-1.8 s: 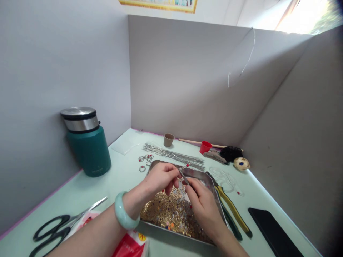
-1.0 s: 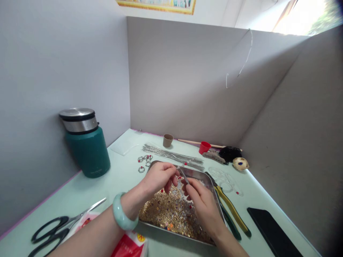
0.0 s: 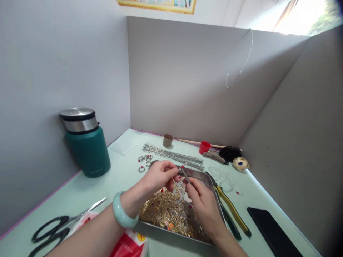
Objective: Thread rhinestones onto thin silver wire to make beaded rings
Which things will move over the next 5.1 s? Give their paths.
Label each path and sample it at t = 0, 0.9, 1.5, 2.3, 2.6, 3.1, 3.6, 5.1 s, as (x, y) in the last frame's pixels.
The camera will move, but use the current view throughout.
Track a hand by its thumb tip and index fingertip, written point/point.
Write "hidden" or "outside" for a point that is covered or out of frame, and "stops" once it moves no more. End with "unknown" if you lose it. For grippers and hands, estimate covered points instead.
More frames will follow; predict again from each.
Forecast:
left hand: (181, 169)/(178, 173) (182, 169)/(178, 179) (181, 171)/(178, 171) (181, 169)/(181, 176) (181, 168)/(178, 178) (182, 169)/(183, 180) (183, 168)/(184, 176) (181, 173)/(178, 175)

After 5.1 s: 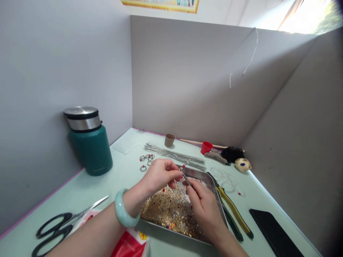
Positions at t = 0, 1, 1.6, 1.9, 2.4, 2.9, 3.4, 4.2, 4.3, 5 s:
right hand: (189, 187)/(181, 180) (189, 186)/(181, 178) (189, 186)/(182, 178) (190, 186)/(181, 177) (190, 185)/(182, 176) (189, 185)/(182, 177) (189, 185)/(181, 177) (188, 186)/(181, 178) (189, 186)/(181, 179) (189, 187)/(183, 189)

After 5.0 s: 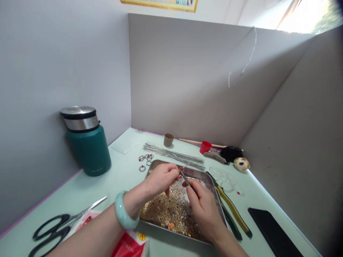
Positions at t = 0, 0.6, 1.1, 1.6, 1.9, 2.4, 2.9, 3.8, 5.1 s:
left hand: (177, 175)/(177, 180) (178, 175)/(178, 181) (181, 171)/(182, 178) (179, 172)/(178, 179) (179, 172)/(177, 178) (180, 172)/(180, 179) (180, 168)/(181, 169) (180, 167)/(177, 172) (181, 170)/(178, 175)
right hand: (188, 186)/(183, 189) (188, 186)/(184, 191) (189, 185)/(181, 177) stops

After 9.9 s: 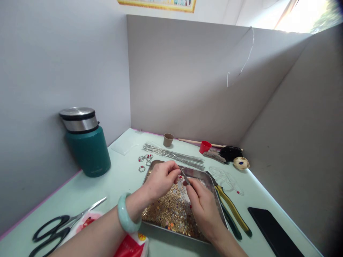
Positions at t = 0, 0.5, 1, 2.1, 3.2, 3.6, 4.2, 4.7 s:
left hand: (179, 171)/(179, 178) (175, 164)/(175, 170) (175, 169)/(174, 170) (178, 168)/(175, 173) (180, 171)/(178, 175) (176, 169)/(173, 173) (175, 163)/(175, 167) (182, 168)/(181, 172)
right hand: (188, 186)/(181, 179) (188, 185)/(182, 181) (188, 183)/(184, 180) (188, 181)/(184, 178) (191, 181)/(188, 177) (191, 182)/(187, 178) (187, 177)/(181, 174) (189, 179)/(183, 177)

